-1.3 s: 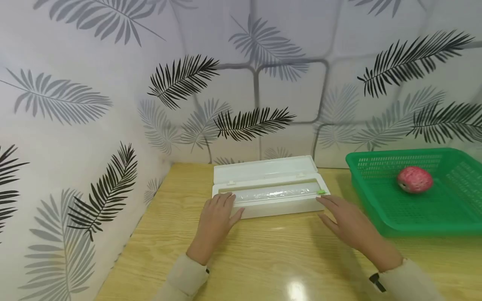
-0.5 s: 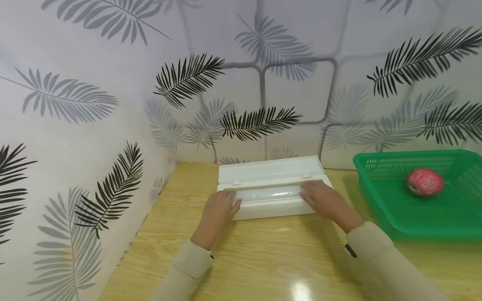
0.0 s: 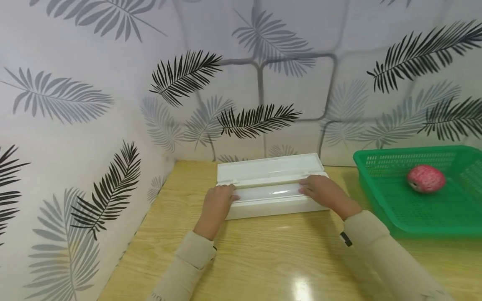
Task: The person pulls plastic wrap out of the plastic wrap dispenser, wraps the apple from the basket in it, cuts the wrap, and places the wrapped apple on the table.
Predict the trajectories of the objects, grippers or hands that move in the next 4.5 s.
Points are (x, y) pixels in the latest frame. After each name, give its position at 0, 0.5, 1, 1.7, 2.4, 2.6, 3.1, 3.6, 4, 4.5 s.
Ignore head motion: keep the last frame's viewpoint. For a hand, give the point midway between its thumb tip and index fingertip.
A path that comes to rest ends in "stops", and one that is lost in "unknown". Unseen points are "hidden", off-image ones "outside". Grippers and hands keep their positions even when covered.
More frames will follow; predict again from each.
clear plastic wrap: (270, 192) (270, 192) (269, 193) (272, 189) (273, 185) (273, 184) (274, 180) (277, 177) (278, 176) (281, 176)
left hand: (239, 191) (238, 189) (235, 187) (234, 183) (228, 175) (225, 173) (224, 167) (221, 161) (214, 157) (206, 158)
right hand: (297, 184) (297, 182) (297, 182) (309, 179) (316, 170) (317, 166) (324, 159) (334, 152) (346, 145) (362, 143)

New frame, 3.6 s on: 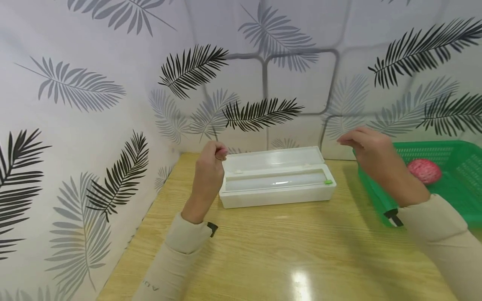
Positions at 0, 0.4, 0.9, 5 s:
clear plastic wrap: (279, 166) (281, 164) (284, 162) (301, 243)
left hand: (226, 150) (221, 146) (214, 146) (249, 286)
right hand: (334, 143) (345, 137) (360, 134) outside

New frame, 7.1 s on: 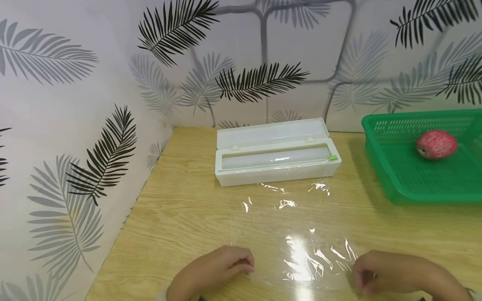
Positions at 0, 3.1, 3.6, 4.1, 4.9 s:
red apple: (437, 145) hidden hidden (410, 142) (397, 149)
left hand: (252, 261) (263, 277) stops

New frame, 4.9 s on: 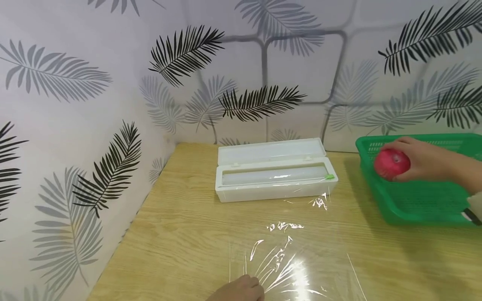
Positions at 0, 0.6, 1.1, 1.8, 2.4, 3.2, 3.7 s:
red apple: (392, 164) (361, 188) (337, 205) (308, 230) (291, 235) (286, 236) (287, 235)
clear plastic wrap: (292, 247) (292, 247) (292, 246) (289, 247) (288, 253) stops
right hand: (375, 164) (347, 187) (325, 204) (299, 226) (283, 231) (278, 231) (283, 228)

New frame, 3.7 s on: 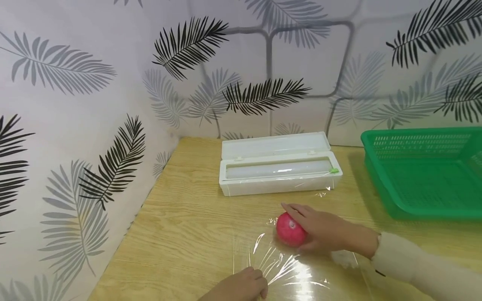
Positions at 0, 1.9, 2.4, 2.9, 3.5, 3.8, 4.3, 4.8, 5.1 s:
clear plastic wrap: (291, 248) (294, 248) (294, 248) (295, 248) (296, 246) (298, 247) (298, 245) (298, 242) (300, 240)
left hand: (262, 289) (264, 300) (270, 297) (267, 284) (276, 281) (275, 286) (259, 267) (250, 258) (249, 253)
right hand: (287, 222) (335, 300) (337, 296) (345, 288) (352, 279) (356, 277) (358, 271) (357, 261) (355, 251)

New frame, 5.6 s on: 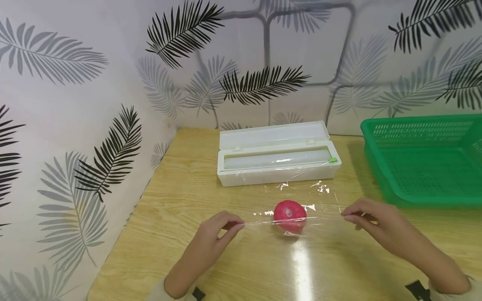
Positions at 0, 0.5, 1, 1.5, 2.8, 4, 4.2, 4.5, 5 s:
clear plastic wrap: (294, 216) (289, 211) (288, 211) (288, 211) (286, 210) (288, 203) (288, 201) (288, 198) (287, 192)
left hand: (243, 221) (240, 209) (241, 203) (241, 201) (244, 212) (284, 220) (283, 217) (283, 213) (285, 207)
right hand: (339, 214) (328, 200) (324, 196) (320, 196) (310, 207) (293, 218) (291, 216) (289, 213) (288, 208)

